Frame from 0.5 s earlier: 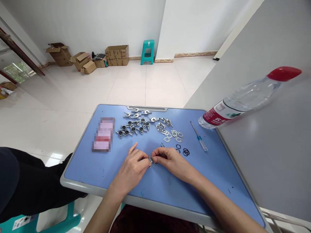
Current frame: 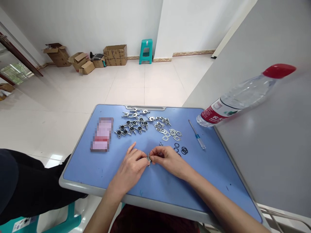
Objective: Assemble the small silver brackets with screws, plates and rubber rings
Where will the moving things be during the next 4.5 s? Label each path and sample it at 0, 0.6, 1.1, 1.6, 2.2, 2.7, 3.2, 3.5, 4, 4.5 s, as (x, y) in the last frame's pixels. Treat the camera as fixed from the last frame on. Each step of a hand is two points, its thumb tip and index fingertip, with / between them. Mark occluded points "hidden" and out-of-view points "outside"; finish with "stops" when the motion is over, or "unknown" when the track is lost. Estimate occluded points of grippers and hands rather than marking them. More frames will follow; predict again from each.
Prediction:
right hand: (151, 158)/(149, 159) (161, 145)/(157, 145) (158, 152)/(153, 152) (162, 155)/(160, 158) (161, 155)/(158, 159) (158, 155)/(153, 156) (159, 155)/(152, 154) (158, 158)/(153, 162) (157, 161)/(154, 168) (155, 159)/(150, 161)

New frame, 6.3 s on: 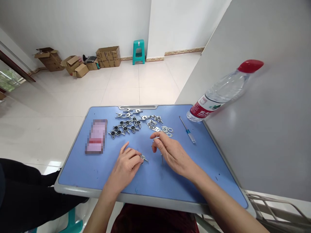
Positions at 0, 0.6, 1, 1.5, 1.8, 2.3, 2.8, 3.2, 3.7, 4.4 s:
small clear-handled screwdriver: (161, 155) (152, 149) (150, 150) (146, 152) (145, 152) (147, 153) stops
right hand: (155, 140)/(150, 141) (153, 148)/(147, 142) (151, 150)/(145, 145) (147, 153)/(141, 155) (146, 153)/(139, 153) (146, 151)/(142, 148) (144, 153)/(138, 150) (151, 151)/(140, 144) (149, 153)/(137, 148) (147, 152)/(142, 151)

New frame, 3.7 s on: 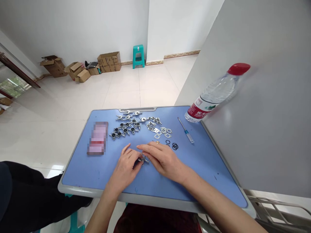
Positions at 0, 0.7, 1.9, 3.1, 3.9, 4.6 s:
small clear-handled screwdriver: (145, 154) (147, 153) (146, 154) (150, 147) stops
left hand: (141, 159)/(144, 161) (141, 159)/(143, 161) (141, 159)/(142, 163) (146, 157)/(146, 157) stops
right hand: (147, 153)/(136, 148) (145, 152)/(141, 151) (145, 149)/(141, 149) (148, 144)/(146, 142) (147, 147)/(143, 147) (149, 143)/(144, 137)

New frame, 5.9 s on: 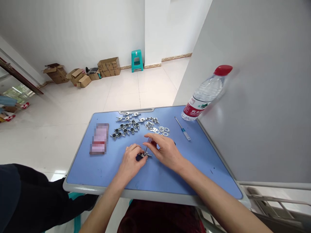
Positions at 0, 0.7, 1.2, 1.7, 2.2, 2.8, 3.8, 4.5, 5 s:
right hand: (146, 142)/(143, 138) (146, 146)/(137, 142) (145, 152)/(132, 150) (145, 148)/(134, 141) (151, 142)/(141, 134) (149, 144)/(140, 141) (146, 144)/(142, 143) (149, 144)/(138, 140) (148, 144)/(138, 140)

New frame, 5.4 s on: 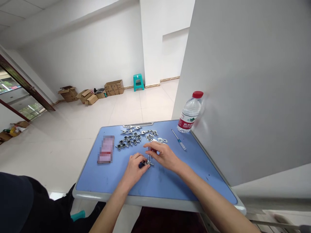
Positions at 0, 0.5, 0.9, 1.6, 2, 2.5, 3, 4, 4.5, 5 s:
right hand: (146, 150)/(144, 149) (148, 150)/(144, 148) (150, 151)/(145, 151) (149, 150)/(147, 153) (148, 149)/(146, 150) (149, 151)/(149, 154) (149, 152)/(143, 150) (152, 149)/(143, 147) (150, 150)/(151, 154) (150, 151)/(148, 153)

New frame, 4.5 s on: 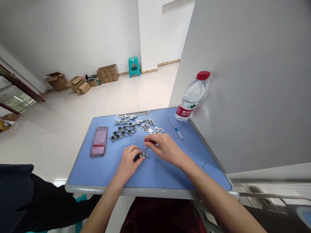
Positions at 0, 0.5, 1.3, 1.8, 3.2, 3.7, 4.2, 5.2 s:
small clear-handled screwdriver: (146, 146) (145, 146) (142, 148) stops
right hand: (145, 141)/(145, 146) (145, 143)/(143, 145) (141, 147)/(138, 150) (141, 147)/(138, 149) (136, 147)/(137, 149) (139, 145)/(135, 148) (139, 145)/(133, 141) (137, 146)/(135, 145)

